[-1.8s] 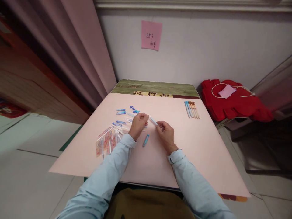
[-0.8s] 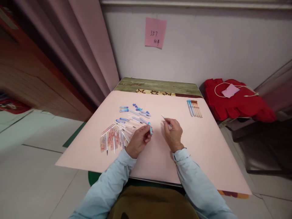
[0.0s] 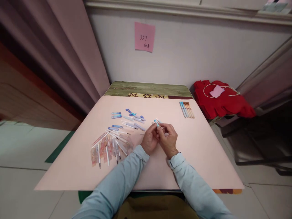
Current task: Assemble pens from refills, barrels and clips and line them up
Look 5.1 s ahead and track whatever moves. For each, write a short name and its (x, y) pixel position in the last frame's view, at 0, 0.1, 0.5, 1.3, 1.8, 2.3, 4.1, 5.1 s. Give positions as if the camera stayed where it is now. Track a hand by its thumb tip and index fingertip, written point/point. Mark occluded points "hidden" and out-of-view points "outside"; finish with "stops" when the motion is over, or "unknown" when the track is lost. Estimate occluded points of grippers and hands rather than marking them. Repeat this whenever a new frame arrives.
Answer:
light blue pen cap with clip: (157, 123) (156, 124) (153, 124) (151, 122) (153, 121) (152, 123) (150, 136) (153, 122)
left hand: (158, 123)/(158, 126) (157, 124)/(157, 125) (154, 123)/(154, 125) (152, 122)/(151, 122) (153, 122)/(154, 122) (154, 124)/(155, 125) (149, 137)/(154, 136) (154, 124)/(155, 122)
right hand: (159, 127)/(160, 125) (161, 127)/(160, 125) (156, 127)/(157, 126) (156, 127)/(157, 125) (158, 125)/(158, 125) (157, 127)/(158, 127) (155, 131)/(153, 131) (160, 126)/(157, 125)

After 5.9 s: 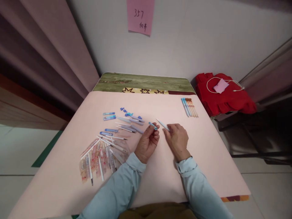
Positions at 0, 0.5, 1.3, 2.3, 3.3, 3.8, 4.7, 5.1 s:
pale blue pen barrel: (164, 126) (159, 129) (159, 130) (161, 132) (162, 131) (168, 126) (161, 129) (157, 131)
light blue pen cap with clip: (153, 126) (143, 122) (144, 123) (144, 123) (143, 122) (147, 123) (151, 127) (157, 130)
left hand: (153, 127)/(154, 124) (142, 122)/(143, 121) (147, 123)/(147, 123) (146, 123)/(146, 122) (144, 122)/(143, 121) (146, 124)/(148, 122) (153, 128)/(153, 126) (159, 132)/(159, 129)
right hand: (165, 129)/(168, 127) (164, 133)/(163, 130) (164, 133)/(163, 131) (166, 134)/(167, 132) (165, 134)/(163, 131) (169, 129)/(170, 127) (167, 129)/(166, 127) (170, 130)/(168, 126)

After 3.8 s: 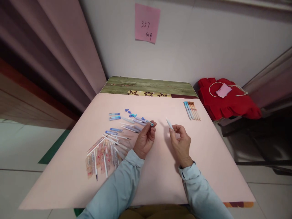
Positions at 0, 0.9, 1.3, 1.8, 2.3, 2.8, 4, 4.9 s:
pale blue pen barrel: (170, 126) (164, 128) stops
light blue pen cap with clip: (150, 123) (154, 127) (159, 130) (163, 147) (158, 149) (158, 143) (154, 139) (151, 124)
left hand: (150, 124)/(151, 122) (156, 128)/(156, 126) (162, 132)/(162, 130) (162, 149)/(167, 147) (154, 152)/(161, 150) (155, 146)/(162, 144) (151, 140)/(158, 137) (153, 125)/(154, 121)
right hand: (172, 130)/(172, 128) (169, 130)/(169, 128) (172, 131)/(171, 127) (156, 130)/(155, 129) (144, 123)/(144, 121) (149, 122)/(150, 122) (151, 119)/(151, 119) (158, 130)/(157, 134)

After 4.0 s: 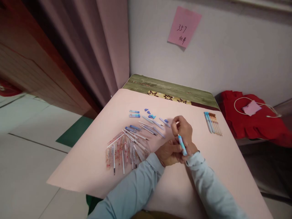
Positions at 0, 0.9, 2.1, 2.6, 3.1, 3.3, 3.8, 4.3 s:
light blue pen cap with clip: (182, 145) (177, 129) hidden hidden hidden (176, 131) stops
left hand: (181, 146)/(185, 144) (179, 130)/(179, 126) unknown
right hand: (174, 123)/(173, 123) (184, 137)/(182, 140) (151, 112)/(149, 113) (143, 115)/(141, 115) (150, 110)/(148, 110) (173, 117)/(173, 116) (190, 138)/(188, 137) (189, 138)/(184, 136)

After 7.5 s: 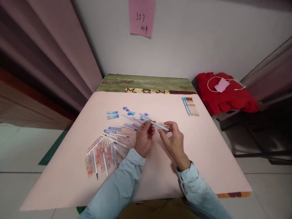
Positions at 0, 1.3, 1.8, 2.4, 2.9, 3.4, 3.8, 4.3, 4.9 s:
pale blue pen barrel: (161, 127) (159, 127) (160, 128) (159, 129) (157, 128) (157, 129) (159, 130) (159, 125) (159, 121)
light blue pen cap with clip: (146, 119) (146, 119) (147, 119) (148, 118) (149, 119) (149, 119) (150, 121) (152, 118) (153, 114)
left hand: (152, 122)/(152, 122) (151, 121)/(152, 121) (152, 122)/(153, 122) (153, 122)/(153, 123) (154, 122)/(156, 125) (155, 122)/(157, 125) (155, 123)/(156, 126) (154, 124)/(150, 122) (134, 114)/(135, 113)
right hand: (160, 130)/(164, 125) (161, 129)/(162, 131) (158, 129)/(162, 131) (158, 130)/(159, 131) (160, 129)/(158, 136) (159, 128)/(156, 133) (157, 131)/(158, 131) (160, 129)/(159, 130) (162, 123)/(160, 123)

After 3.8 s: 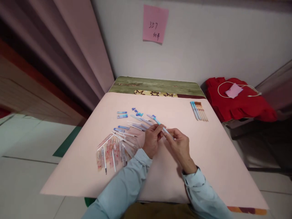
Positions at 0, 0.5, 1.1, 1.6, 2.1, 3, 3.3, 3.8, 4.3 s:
pale blue pen barrel: (167, 131) (167, 127) (167, 123) (171, 124) (174, 122) (175, 123) (168, 124) (160, 128) (159, 129)
light blue pen cap with clip: (158, 122) (161, 120) (161, 116) (162, 117) (163, 121) (164, 121) (157, 120) (154, 121) (153, 121)
small light blue pen topper: hidden (139, 115) hidden hidden (156, 120) (158, 121) (151, 118) stops
left hand: (164, 125)/(164, 127) (162, 125)/(159, 123) (143, 115)/(143, 114) (145, 111)/(146, 110) (156, 121)/(155, 116) (158, 122)/(161, 118) (152, 118)/(149, 113) (150, 119)/(149, 115) (148, 119)/(148, 115)
right hand: (165, 133)/(165, 133) (168, 130)/(167, 131) (170, 125)/(167, 125) (172, 123)/(172, 124) (183, 120)/(180, 123) (182, 121)/(180, 123) (173, 124)/(173, 125) (162, 131)/(161, 129) (162, 132)/(161, 131)

